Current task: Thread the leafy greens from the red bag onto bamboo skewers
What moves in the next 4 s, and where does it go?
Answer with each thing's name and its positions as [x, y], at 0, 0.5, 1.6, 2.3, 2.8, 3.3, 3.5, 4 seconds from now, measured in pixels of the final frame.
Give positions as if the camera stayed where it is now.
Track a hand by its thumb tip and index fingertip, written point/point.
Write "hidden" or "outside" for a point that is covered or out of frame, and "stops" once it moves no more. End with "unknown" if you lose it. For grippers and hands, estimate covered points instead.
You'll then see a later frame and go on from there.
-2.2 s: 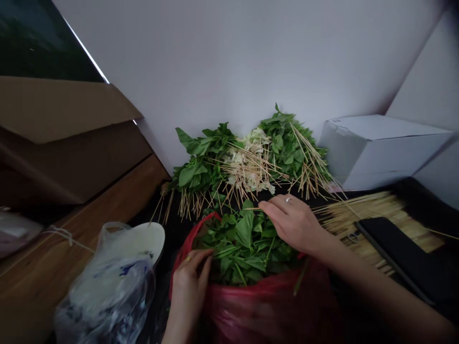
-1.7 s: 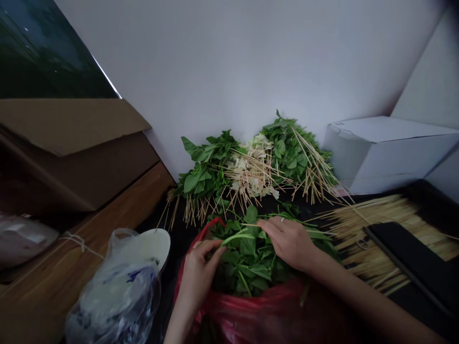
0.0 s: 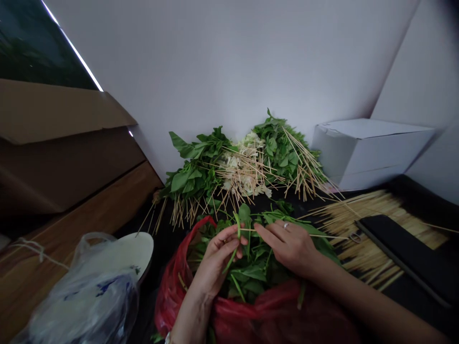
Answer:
bamboo skewer: [288, 233] [290, 233] [293, 240] [292, 210] [289, 212] [282, 220] [283, 228] [285, 228]
thick curved green stem: [236, 245] [235, 241] [248, 237] [290, 220] [283, 226] [264, 238] [255, 241] [253, 242]
thin green sprig with pointed leaf: hidden hidden hidden hidden [247, 241] [235, 241] stops
left hand: [241, 238]/[244, 226] [239, 236]/[241, 229] [250, 244]/[254, 248] [238, 245]/[252, 240] [240, 241]/[243, 230] [231, 231]/[226, 222] [232, 232]/[231, 225] [231, 232]/[230, 226]
right hand: [270, 233]/[255, 228] [271, 234]/[255, 226] [264, 243]/[253, 234] [287, 214]/[279, 209] [286, 215]/[278, 211] [278, 223]/[266, 221] [272, 229]/[260, 225] [273, 229]/[260, 225]

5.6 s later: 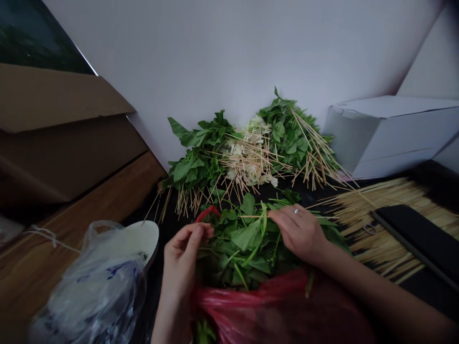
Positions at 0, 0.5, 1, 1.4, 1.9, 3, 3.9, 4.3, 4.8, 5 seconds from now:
bamboo skewer: [285, 217] [286, 215] [296, 198] [303, 190] [304, 191] [308, 190] [307, 191] [289, 217] stops
thick curved green stem: [260, 237] [260, 233] [272, 210] [283, 193] [282, 191] [292, 185] [293, 185] [264, 218] [259, 227] [259, 228]
thin green sprig with pointed leaf: [247, 235] [248, 230] [255, 208] [264, 197] [269, 197] [268, 198] [270, 200] [253, 223] [252, 227] [252, 227]
handful of leafy greens: hidden [220, 257] [224, 241] [189, 217] [248, 223] hidden hidden hidden hidden hidden
thick-stemmed leafy sprig: hidden hidden hidden hidden hidden [273, 250] [224, 231] [235, 237] stops
left hand: [204, 227]/[210, 228] [200, 261]/[213, 240] [196, 227]/[203, 209] [180, 209]/[170, 188] [240, 234]/[256, 234] [267, 250]/[267, 242] [208, 209]/[214, 209] [229, 212]/[231, 204] [235, 217]/[236, 208] [235, 217]/[236, 209]
right hand: [279, 218]/[267, 217] [280, 216]/[269, 214] [291, 202]/[281, 199] [298, 192]/[290, 190] [298, 191]/[290, 190] [301, 191]/[294, 191] [301, 193]/[294, 192] [282, 215]/[271, 210] [279, 219]/[266, 212] [279, 218]/[266, 212]

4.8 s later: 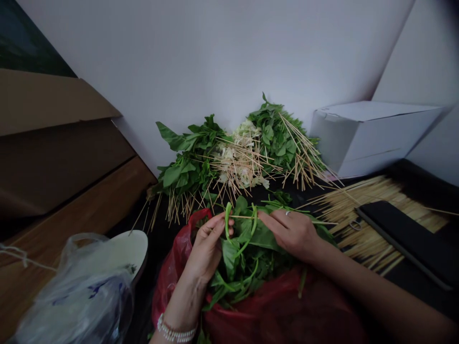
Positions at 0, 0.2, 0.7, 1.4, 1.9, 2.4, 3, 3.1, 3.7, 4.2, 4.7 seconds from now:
bamboo skewer: [283, 220] [283, 221] [283, 220] [285, 223] [283, 214] [304, 192] [278, 222] [278, 222] [280, 222] stops
thick curved green stem: [252, 231] [252, 232] [251, 233] [251, 236] [261, 221] [297, 211] [253, 241] stops
thin green sprig with pointed leaf: [245, 231] [245, 231] [245, 232] [245, 235] [251, 220] [276, 209] hidden hidden hidden hidden hidden
thick-stemmed leafy sprig: [229, 245] [230, 245] [229, 246] [231, 246] [241, 245] [302, 258] [252, 285] [252, 284] [249, 285] stops
green leaf with slender stalk: hidden hidden hidden hidden hidden [239, 245] [229, 251] [228, 251] [225, 254] stops
left hand: [228, 222]/[229, 213] [228, 222]/[229, 214] [228, 222]/[228, 215] [233, 224]/[233, 220] [211, 214]/[233, 214] [235, 232]/[233, 224] [229, 224]/[231, 216] [231, 224]/[232, 218] [228, 223]/[228, 219] [232, 225]/[231, 223] [229, 223]/[228, 220]
right hand: [271, 221]/[259, 215] [271, 221]/[258, 215] [271, 221]/[258, 216] [269, 226]/[257, 219] [280, 213]/[267, 210] [297, 194]/[289, 194] [270, 222]/[259, 221] [268, 223]/[259, 221] [268, 224]/[258, 221] [265, 230]/[255, 222] [268, 226]/[257, 220]

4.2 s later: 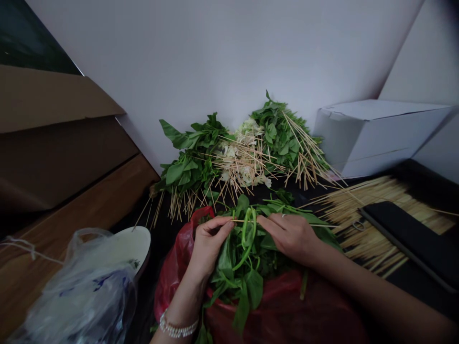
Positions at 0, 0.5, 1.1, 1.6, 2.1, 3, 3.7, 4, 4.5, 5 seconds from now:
bamboo skewer: [283, 224] [283, 223] [282, 223] [283, 224] [284, 226] [310, 181] [296, 196] [282, 219] [280, 223] [282, 224]
thick curved green stem: [252, 242] [253, 240] [253, 240] [252, 240] [251, 244] hidden hidden hidden [257, 254] [249, 237]
thick-stemmed leafy sprig: [250, 284] [248, 284] [248, 284] [248, 284] [247, 286] [328, 249] [263, 263] hidden hidden hidden
green leaf with slender stalk: [226, 253] [225, 252] [224, 253] [224, 254] [225, 256] [306, 205] [263, 215] hidden hidden hidden
large green leaf with stalk: hidden hidden hidden hidden hidden [259, 233] [224, 260] [218, 257] [222, 252] [226, 250]
left hand: [234, 222]/[233, 220] [230, 220]/[230, 217] [231, 220]/[229, 219] [233, 222]/[231, 222] [236, 224]/[234, 224] [242, 244]/[243, 235] [220, 217]/[220, 217] [226, 218]/[228, 217] [224, 218]/[223, 216] [226, 220]/[224, 216]
right hand: [266, 228]/[257, 220] [270, 224]/[258, 218] [269, 226]/[259, 218] [268, 227]/[258, 220] [267, 230]/[256, 221] [300, 194]/[297, 186] [290, 201]/[282, 203] [271, 222]/[261, 221] [282, 225]/[265, 219] [270, 225]/[256, 219]

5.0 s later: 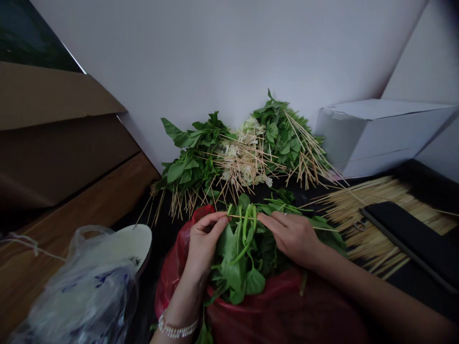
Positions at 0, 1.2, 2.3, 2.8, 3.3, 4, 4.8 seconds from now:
bamboo skewer: [283, 223] [285, 227] hidden hidden [314, 185] [303, 194] [282, 222]
thick curved green stem: [250, 236] [250, 239] hidden hidden hidden [302, 217] [252, 237]
large green leaf with stalk: [227, 248] [232, 256] hidden hidden [295, 210] [274, 212] hidden
broad green leaf with short stalk: hidden hidden [248, 224] [248, 224] [245, 225] [230, 236] [228, 242]
left hand: [227, 219]/[225, 215] [238, 225]/[235, 224] [234, 237]/[237, 232] [180, 225]/[196, 228] [225, 223]/[224, 218] [219, 218]/[215, 214] [229, 222]/[227, 217]

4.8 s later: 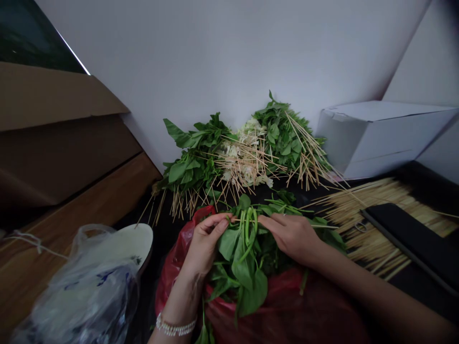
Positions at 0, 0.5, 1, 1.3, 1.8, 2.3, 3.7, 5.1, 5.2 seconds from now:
bamboo skewer: [283, 223] [284, 223] [282, 222] [284, 221] [284, 222] [284, 223] [286, 226] [278, 156] [274, 147]
broad green leaf with short stalk: [229, 242] [234, 243] [227, 240] [229, 242] [228, 243] [228, 243] [234, 246] [212, 172] [216, 162]
left hand: [230, 221]/[229, 217] [238, 227]/[241, 220] [221, 216]/[216, 211] [228, 221]/[225, 219] [229, 221]/[227, 219] [229, 221]/[227, 219] [237, 225]/[234, 224] [229, 220]/[214, 198] [227, 218]/[214, 198]
right hand: [270, 226]/[258, 220] [272, 223]/[260, 219] [274, 223]/[261, 220] [275, 222]/[261, 218] [275, 223]/[260, 219] [275, 223]/[261, 218] [271, 228]/[259, 222] [303, 171]/[294, 171] [294, 161]/[287, 163]

